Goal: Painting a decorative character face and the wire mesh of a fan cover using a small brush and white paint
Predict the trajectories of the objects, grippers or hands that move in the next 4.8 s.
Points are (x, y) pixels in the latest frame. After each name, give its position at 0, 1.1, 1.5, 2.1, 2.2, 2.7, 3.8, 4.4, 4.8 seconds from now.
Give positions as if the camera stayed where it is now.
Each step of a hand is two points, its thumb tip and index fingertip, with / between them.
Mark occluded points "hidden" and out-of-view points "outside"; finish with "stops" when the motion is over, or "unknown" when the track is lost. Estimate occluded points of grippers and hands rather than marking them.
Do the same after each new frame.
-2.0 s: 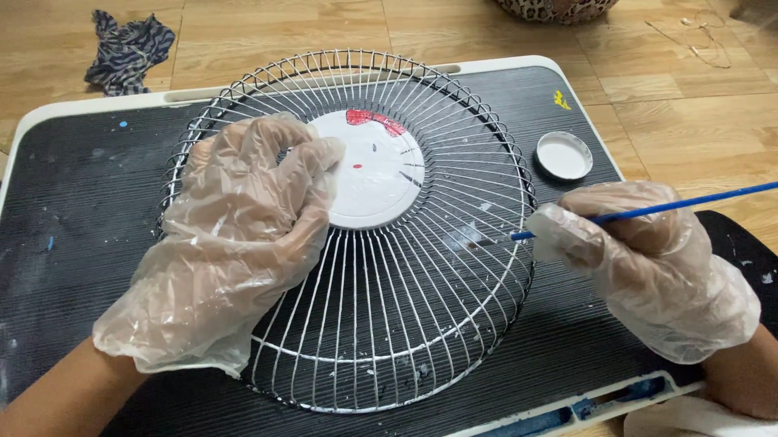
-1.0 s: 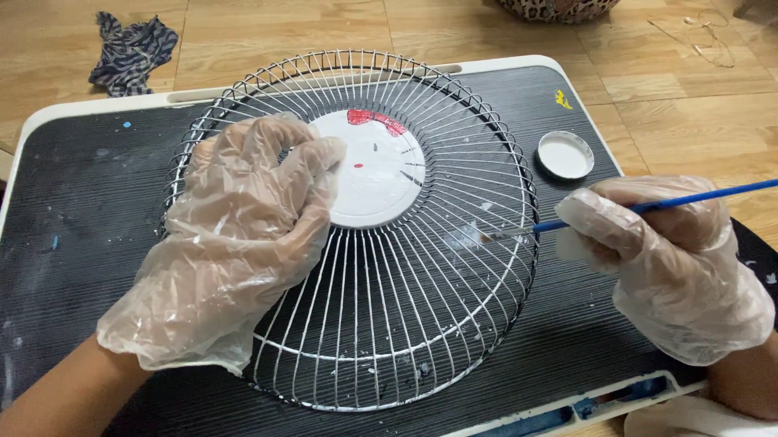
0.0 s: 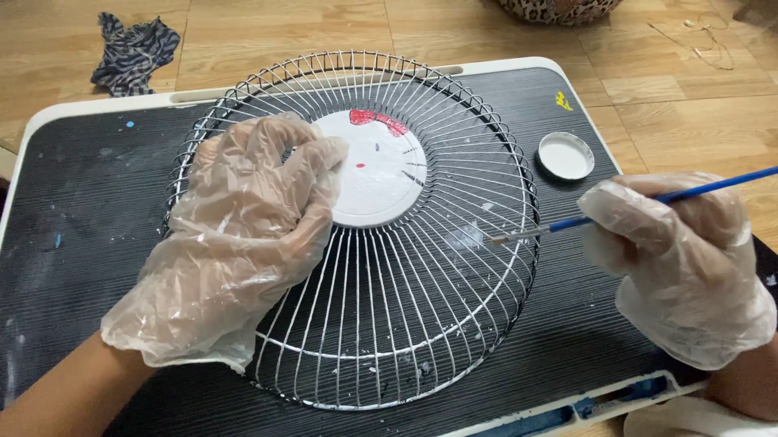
small blue paintbrush: (660, 199) (659, 196) (674, 210) (682, 213) (688, 212) (754, 134) (671, 109) stops
right hand: (624, 231)/(602, 229) (606, 194)/(582, 227) (633, 237)/(628, 257) (599, 226)/(578, 258) (610, 236)/(582, 247) (677, 114)/(662, 178) (646, 97)/(641, 139) (648, 105)/(629, 97) (652, 112)/(632, 120)

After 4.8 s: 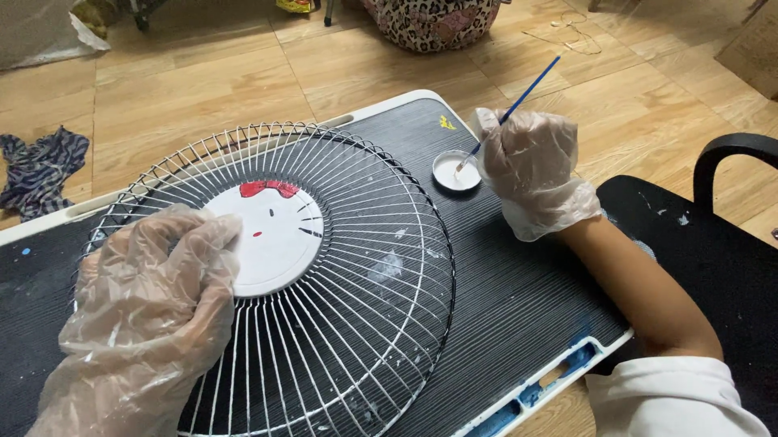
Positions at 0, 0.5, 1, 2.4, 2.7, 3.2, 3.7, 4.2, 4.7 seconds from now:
small blue paintbrush: (507, 114) (509, 107) (500, 114) (496, 127) (516, 117) (515, 110) (488, 125) (494, 119) (504, 112)
left hand: (219, 259)/(228, 228) (214, 267)/(226, 229) (218, 263)/(227, 229) (220, 263)/(226, 227) (219, 272)/(230, 228) (205, 287)/(219, 237) (185, 241)/(194, 215) (214, 244)/(221, 228) (235, 248)/(241, 237)
right hand: (497, 118)/(481, 129) (488, 113)/(478, 117) (479, 125)/(470, 118) (481, 132)/(495, 163) (490, 110)/(499, 132) (493, 109)/(493, 137) (483, 110)/(486, 127) (494, 105)/(491, 116) (503, 98)/(504, 109)

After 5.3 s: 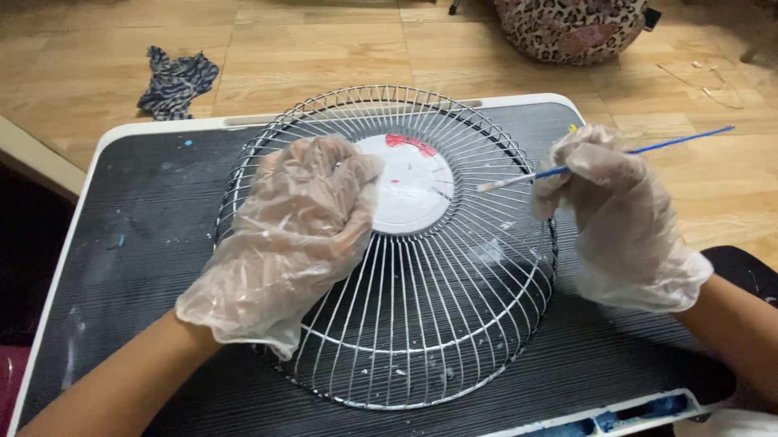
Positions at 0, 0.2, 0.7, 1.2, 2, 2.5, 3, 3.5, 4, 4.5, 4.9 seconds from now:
small blue paintbrush: (605, 158) (563, 162) (494, 152) (501, 151) (469, 160) (465, 163) (470, 164) (488, 189) (493, 185) (492, 183) (486, 179)
left hand: (356, 198)/(364, 189) (349, 197)/(356, 193) (332, 184)/(342, 170) (328, 189)/(342, 171) (237, 143)/(275, 166) (253, 148)/(300, 154) (221, 151)/(301, 131) (220, 162)/(299, 139) (228, 164)/(301, 136) (229, 157)/(305, 138) (235, 158)/(306, 138)
right hand: (581, 163)/(573, 158) (537, 166)/(533, 164) (473, 148)/(465, 147) (483, 145)/(470, 152) (455, 179)/(456, 183) (436, 179)/(435, 193) (437, 189)/(430, 186) (427, 205)/(426, 205) (431, 208)/(429, 202) (436, 218)/(425, 189) (434, 214)/(425, 186)

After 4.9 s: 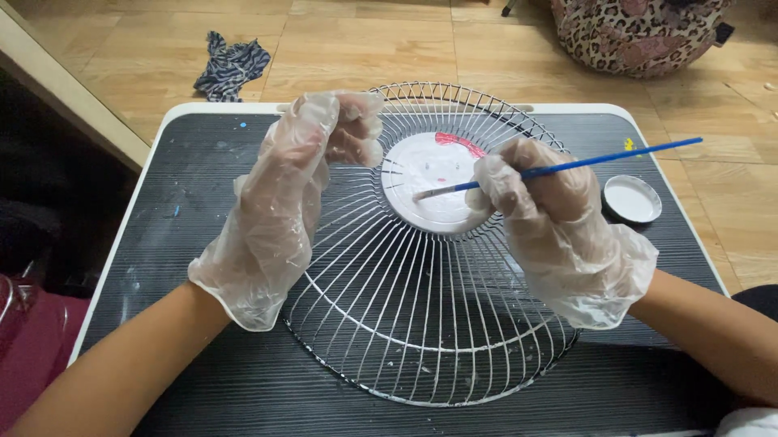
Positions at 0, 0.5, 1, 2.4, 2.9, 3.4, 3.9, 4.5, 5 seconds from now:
small blue paintbrush: (557, 168) (570, 168) (565, 168) (749, 202) outside outside outside outside outside
left hand: (319, 120)/(380, 111) (325, 111)/(385, 110) (327, 115)/(385, 113) (319, 105)/(366, 124) (375, 89)/(411, 122) (322, 169)/(337, 111) (380, 170)/(396, 165) (387, 170)/(403, 175) (401, 99)/(434, 74)
right hand: (496, 200)/(489, 171) (515, 187)/(509, 181) (501, 196)/(493, 166) outside/(776, 214) outside outside outside outside (722, 263)/(703, 273)

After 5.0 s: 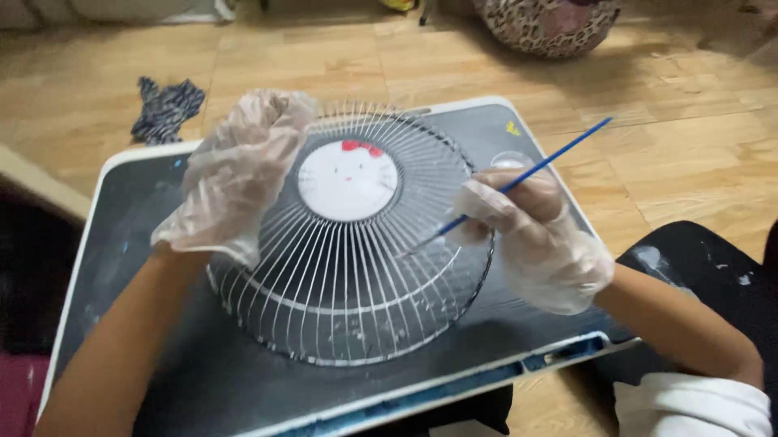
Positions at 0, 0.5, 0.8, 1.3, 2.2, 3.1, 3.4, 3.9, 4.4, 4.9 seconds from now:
small blue paintbrush: (504, 189) (545, 151) (536, 162) (596, 196) (511, 212) (531, 184) (520, 195) (498, 175) (514, 182) (510, 182)
left hand: (275, 124)/(295, 101) (296, 125)/(295, 121) (300, 130)/(302, 119) (293, 158)/(311, 97) (328, 105)/(327, 95) (339, 101)/(331, 103) (341, 105)/(334, 109) (344, 103)/(336, 107) (345, 101)/(337, 111) (341, 106)/(335, 106)
right hand: (477, 204)/(470, 214) (519, 170)/(503, 162) (494, 163)/(486, 175) (549, 174)/(548, 190) (483, 191)/(490, 185) (487, 176)/(489, 191) (471, 187)/(478, 197) (461, 177)/(455, 190) (469, 180)/(458, 186) (468, 181)/(468, 193)

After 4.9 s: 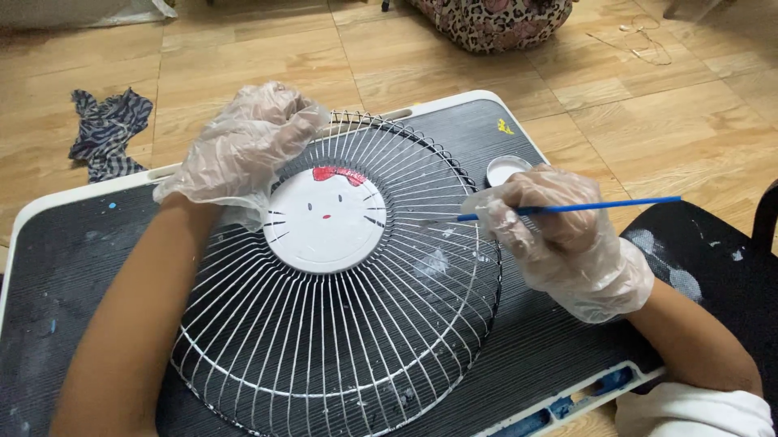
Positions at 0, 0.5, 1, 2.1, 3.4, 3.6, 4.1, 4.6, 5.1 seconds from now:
small blue paintbrush: (542, 210) (553, 223) (574, 213) (564, 204) (552, 208) (526, 222) (523, 215) (528, 217) (547, 225)
right hand: (487, 209)/(487, 225) (491, 218)/(487, 225) (506, 213)/(506, 221) (497, 206)/(499, 217) (491, 197)/(488, 200) (468, 212)/(468, 216) (467, 210)/(463, 203) (474, 214)/(472, 208) (485, 216)/(477, 214)

